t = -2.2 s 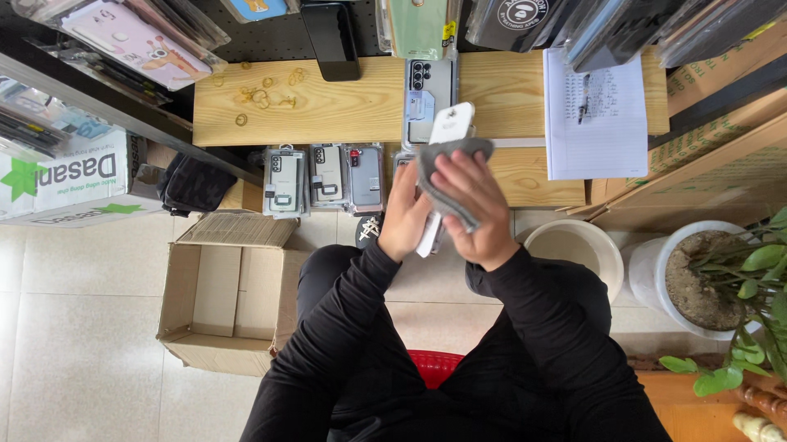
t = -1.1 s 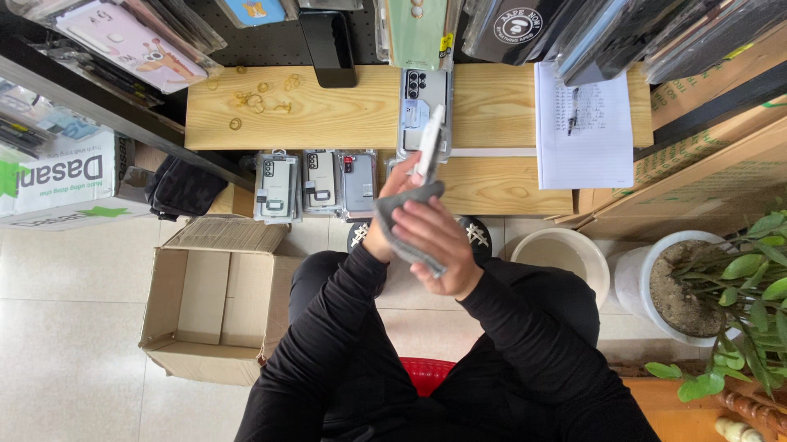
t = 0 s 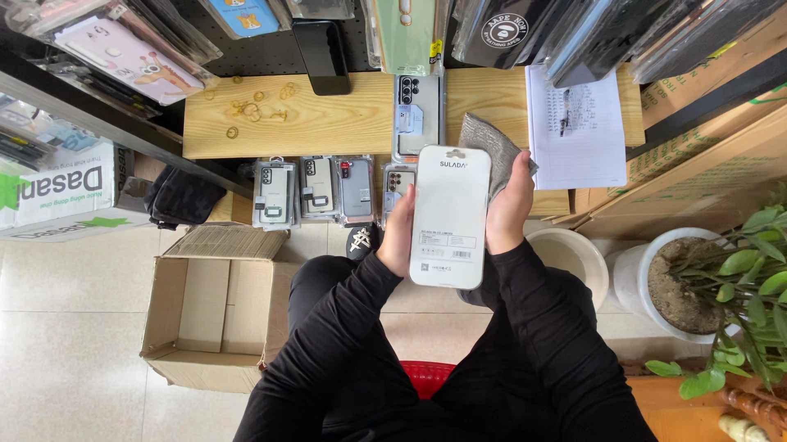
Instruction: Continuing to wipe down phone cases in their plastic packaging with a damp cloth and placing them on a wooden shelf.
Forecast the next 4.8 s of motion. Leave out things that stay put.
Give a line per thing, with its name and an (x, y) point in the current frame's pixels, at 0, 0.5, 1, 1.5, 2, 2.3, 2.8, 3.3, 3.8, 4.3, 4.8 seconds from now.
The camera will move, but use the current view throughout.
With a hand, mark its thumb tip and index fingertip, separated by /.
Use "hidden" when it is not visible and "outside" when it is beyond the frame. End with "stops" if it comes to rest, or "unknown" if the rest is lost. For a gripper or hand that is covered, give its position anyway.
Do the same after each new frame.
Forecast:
grey cloth: (492, 147) (413, 210) (446, 177) (479, 171) (396, 230) (431, 194) (446, 169) (450, 178) (446, 175) (406, 205) (411, 233)
packaged clear phone case with white backing: (450, 217) (382, 174) (431, 228) (432, 210) (386, 179) (426, 203) (435, 224) (435, 230) (430, 225) (399, 187) (346, 164)
left hand: (416, 184)/(455, 188) (342, 154)/(387, 145) (409, 180)/(441, 187) (409, 183)/(425, 164) (339, 173)/(375, 172) (394, 179)/(426, 176) (421, 199)/(433, 167) (420, 198)/(435, 171) (416, 197)/(424, 165) (369, 175)/(397, 167) (315, 158)/(335, 137)
right hand: (527, 154)/(506, 151) (406, 267)/(384, 214) (420, 225)/(425, 169) (509, 151)/(498, 155) (371, 282)/(363, 234) (403, 242)/(403, 193) (434, 200)/(438, 155) (429, 227)/(424, 173) (428, 225)/(423, 171) (393, 264)/(373, 214) (444, 221)/(431, 223)

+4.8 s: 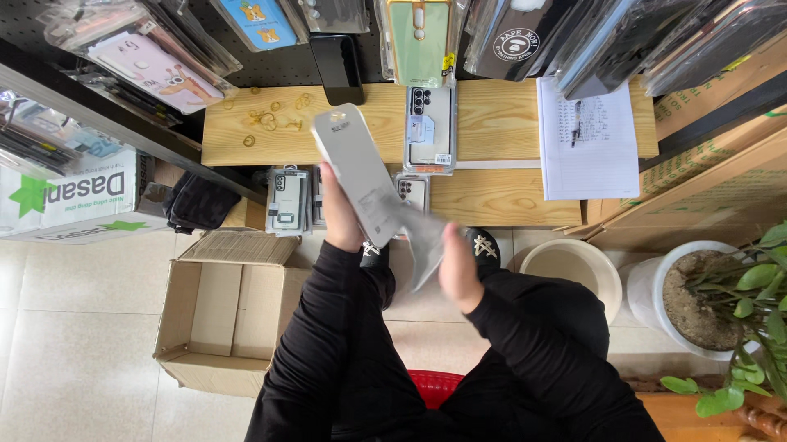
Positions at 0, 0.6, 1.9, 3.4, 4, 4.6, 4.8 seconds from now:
grey cloth: (422, 243) (468, 181) (471, 193) (389, 252) (434, 240) (464, 213) (478, 183)
packaged clear phone case with white backing: (359, 174) (451, 232) (426, 210) (371, 175) (344, 170) (449, 219) (463, 225)
left hand: (330, 168)/(350, 148) (434, 220)/(442, 178) (401, 184)/(421, 167) (330, 161)/(355, 154) (305, 160)/(336, 141) (461, 250)/(437, 174) (476, 280)/(459, 193)
right hand: (455, 231)/(442, 233) (468, 207)/(474, 154) (490, 217)/(460, 166) (385, 300)/(360, 266) (460, 232)/(437, 252) (486, 237)/(468, 178) (498, 213)/(484, 164)

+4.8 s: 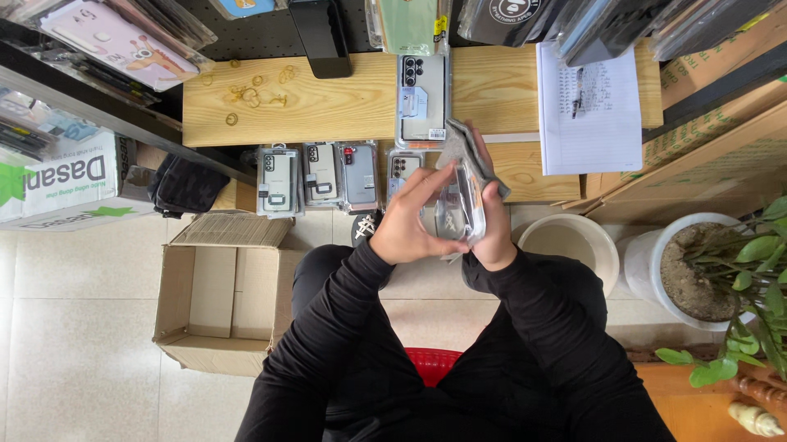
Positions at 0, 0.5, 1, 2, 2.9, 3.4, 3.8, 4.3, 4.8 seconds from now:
grey cloth: (471, 157) (456, 184) (470, 171) (408, 207) (445, 196) (430, 242) (439, 219) (518, 160) (512, 162)
packaged clear phone case with white backing: (456, 203) (434, 200) (412, 188) (349, 152) (384, 159) (361, 158) (375, 139) (356, 151) (412, 111)
left hand: (470, 259)/(451, 168) (436, 253)/(419, 154) (399, 178)/(407, 155) (312, 133)/(347, 121) (391, 158)/(339, 124) (359, 135)/(319, 139) (336, 143)/(347, 115) (335, 148)/(348, 138) (402, 118)/(382, 94)
right hand: (493, 189)/(478, 136) (444, 168)/(419, 183) (494, 179)/(465, 142) (431, 247)/(388, 224) (474, 160)/(474, 174) (429, 195)/(407, 224) (465, 168)/(423, 195) (575, 129)/(550, 128) (572, 131)/(546, 129)

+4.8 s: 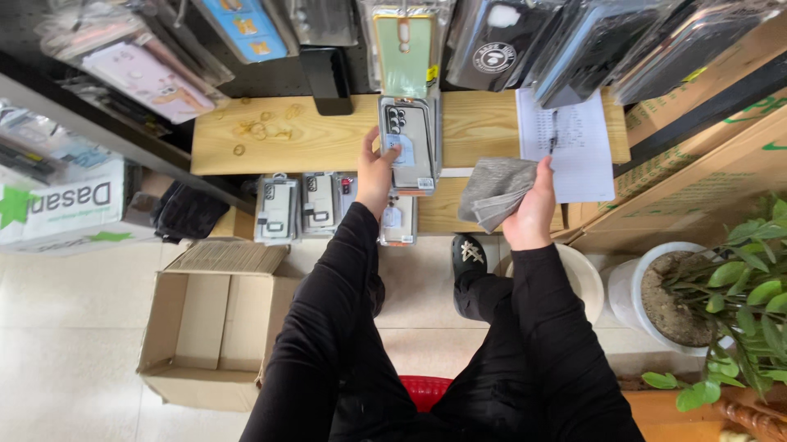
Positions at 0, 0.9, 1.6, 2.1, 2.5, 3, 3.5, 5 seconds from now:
grey cloth: (497, 190) (496, 189) (448, 195) (437, 195) (476, 181) (475, 194) (483, 184) (442, 166)
packaged clear phone case with white backing: (407, 145) (416, 130) stops
packaged clear phone case with white backing: (397, 217) (397, 217) (397, 217) (397, 217) (397, 217) (403, 204) (413, 212) (401, 197)
left hand: (398, 150)/(380, 129) (420, 185)/(415, 135) (433, 180)/(431, 180) (425, 166)/(422, 171) (428, 221)/(415, 222) (397, 232)/(389, 249) (410, 240)/(393, 246) (428, 193)/(454, 196)
right hand: (547, 163)/(526, 161) (546, 160)/(525, 159) (488, 162)/(471, 170) (458, 188)/(447, 182) (500, 164)/(489, 162) (505, 185)/(499, 190) (489, 168)/(486, 179) (426, 206)/(436, 148)

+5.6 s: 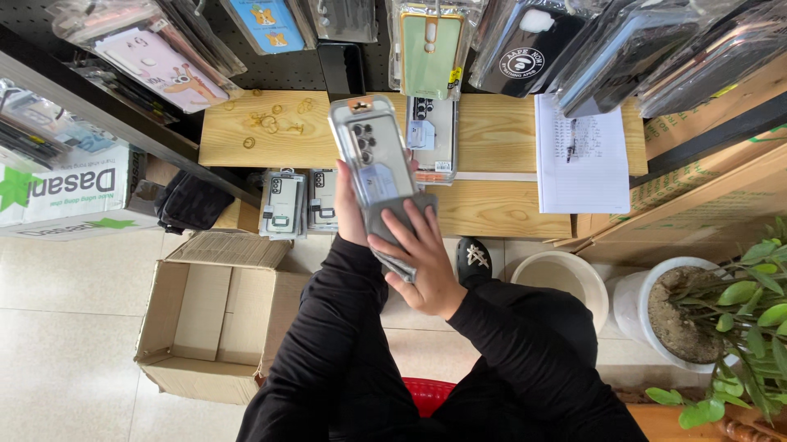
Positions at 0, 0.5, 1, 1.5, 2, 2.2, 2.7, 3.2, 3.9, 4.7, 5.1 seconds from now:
grey cloth: (401, 228) (476, 196) (422, 210) (397, 236) (478, 192) (452, 204) (395, 253) (434, 233) (440, 217) (409, 230) (410, 229)
packaged clear phone case with white backing: (376, 166) (420, 196) (403, 181) (340, 172) (419, 208) (399, 202) (348, 182) (361, 180) (479, 186) (394, 182) (398, 185)
left hand: (335, 161)/(389, 148) (415, 184)/(427, 180) (384, 174)/(425, 166) (324, 167)/(362, 149) (464, 216)/(443, 177) (428, 202)/(422, 169) (346, 169)/(349, 155) (353, 155)/(353, 145) (417, 189)/(401, 159) (338, 173)/(388, 167) (346, 176)/(404, 173)
right hand: (386, 281)/(368, 243) (493, 208)/(474, 168) (409, 252)/(396, 205) (414, 257)/(379, 238) (494, 208)/(470, 167) (456, 225)/(438, 179) (401, 277)/(377, 245) (474, 212)/(455, 204) (451, 234)/(427, 198) (419, 277)/(387, 252) (420, 279)/(387, 260)

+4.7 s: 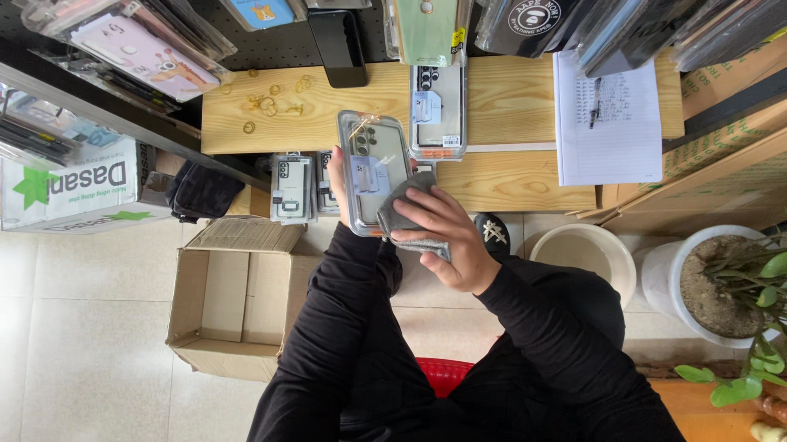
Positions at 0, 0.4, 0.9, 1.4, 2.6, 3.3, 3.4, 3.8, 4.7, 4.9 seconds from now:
grey cloth: (412, 215) (413, 214) (460, 207) (441, 206) (439, 202) (499, 167) (476, 188) (455, 212) (508, 176) (447, 213)
packaged clear phone case with white backing: (376, 172) (388, 176) (365, 169) (434, 174) (432, 168) (397, 157) (363, 144) (383, 149) (403, 157) (373, 145)
left hand: (337, 156)/(391, 146) (345, 159)/(408, 151) (317, 159)/(381, 143) (401, 168)/(440, 163) (406, 169)/(444, 167) (380, 156)/(406, 146) (341, 159)/(370, 126) (356, 169)/(393, 127) (384, 150)/(415, 148) (341, 158)/(376, 126)
right hand: (424, 265)/(390, 239) (425, 268)/(390, 247) (497, 183)/(487, 197) (415, 253)/(410, 198) (412, 243)/(407, 196) (539, 151)/(513, 149) (510, 163)/(481, 160) (505, 187)/(473, 181) (561, 156)/(523, 142) (491, 190)/(477, 187)

